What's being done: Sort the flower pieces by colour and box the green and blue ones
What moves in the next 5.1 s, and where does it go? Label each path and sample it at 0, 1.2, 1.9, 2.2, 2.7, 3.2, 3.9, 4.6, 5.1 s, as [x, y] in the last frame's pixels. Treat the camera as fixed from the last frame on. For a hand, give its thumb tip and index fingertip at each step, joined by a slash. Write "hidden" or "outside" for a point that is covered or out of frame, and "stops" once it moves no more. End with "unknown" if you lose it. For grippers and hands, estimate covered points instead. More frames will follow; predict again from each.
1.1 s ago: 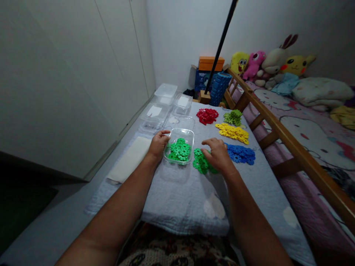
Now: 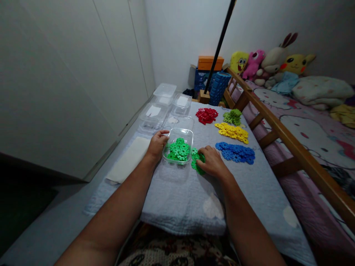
green flower piece: [200, 157] [179, 152] hidden hidden hidden hidden hidden hidden hidden
green flower piece: hidden hidden hidden hidden hidden hidden [195, 154] [195, 153] [192, 145]
right hand: [198, 160]/[198, 155] [182, 155]/[182, 156] [198, 153]/[199, 148] [197, 158]/[198, 154] [198, 156]/[197, 153] [199, 156]/[195, 153] [193, 158]/[193, 151] [197, 150]/[194, 152] [197, 147]/[194, 149]

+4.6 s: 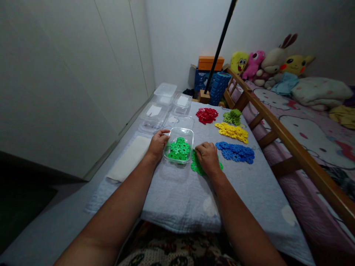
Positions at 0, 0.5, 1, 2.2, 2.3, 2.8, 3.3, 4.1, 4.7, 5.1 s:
green flower piece: [195, 152] [192, 145] [183, 151] hidden hidden hidden hidden hidden hidden hidden
green flower piece: hidden hidden hidden [198, 154] [198, 154] [197, 152] [188, 147] hidden hidden hidden
right hand: [197, 149]/[194, 151] [198, 146]/[194, 149] [187, 152]/[184, 152] [198, 157]/[196, 154] [198, 156]/[196, 154] [199, 151]/[197, 151] [193, 148]/[193, 149] [194, 147]/[191, 146] [194, 155]/[194, 152] [195, 153]/[193, 151]

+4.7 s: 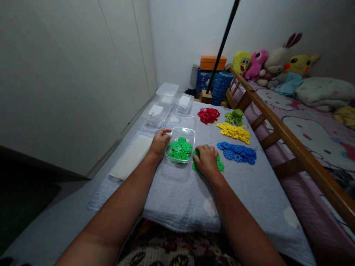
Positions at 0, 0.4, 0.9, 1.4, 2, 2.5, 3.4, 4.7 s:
green flower piece: [197, 153] [198, 152] [199, 148] [183, 153] hidden hidden hidden hidden
green flower piece: hidden hidden hidden hidden hidden [196, 155] [198, 155] [185, 150]
right hand: [195, 155]/[195, 152] [196, 153]/[195, 151] [201, 146]/[202, 148] [186, 150]/[186, 152] [188, 149]/[186, 149] [198, 150]/[198, 145] [195, 158]/[196, 155] [188, 150]/[186, 151]

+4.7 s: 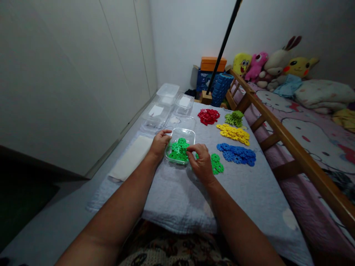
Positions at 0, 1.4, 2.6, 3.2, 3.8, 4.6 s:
green flower piece: hidden [200, 155] [188, 150] hidden hidden hidden
green flower piece: hidden hidden hidden [214, 159] [212, 160] [191, 153]
right hand: [188, 151]/[186, 152] [200, 156]/[200, 153] [193, 149]/[190, 148] [214, 150]/[212, 150] [212, 156]/[211, 157] [196, 150]/[195, 152]

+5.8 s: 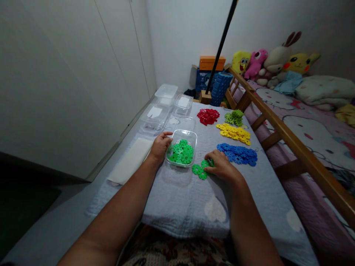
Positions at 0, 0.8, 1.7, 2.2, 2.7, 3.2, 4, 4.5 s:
green flower piece: [206, 164] [203, 162] [186, 152] hidden hidden hidden hidden hidden
green flower piece: [203, 174] [203, 174] [203, 173] [203, 172] [204, 164] [203, 156] [188, 149] hidden
right hand: [206, 168]/[204, 162] [202, 155]/[205, 157] [190, 150]/[188, 150] [201, 167]/[199, 161] [201, 166]/[199, 162] [204, 153]/[204, 154] [194, 145]/[191, 146] [204, 162]/[202, 158]

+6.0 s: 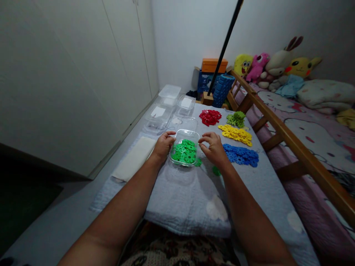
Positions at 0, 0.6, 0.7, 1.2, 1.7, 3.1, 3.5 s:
small bunch of green flower pieces: [216, 171] [216, 166] [215, 163] [205, 154] stops
right hand: [200, 144]/[197, 144] [215, 173]/[213, 161] [213, 169]/[211, 159] [207, 155]/[201, 149] [209, 154]/[208, 153] [206, 151]/[205, 148] [206, 156]/[205, 152]

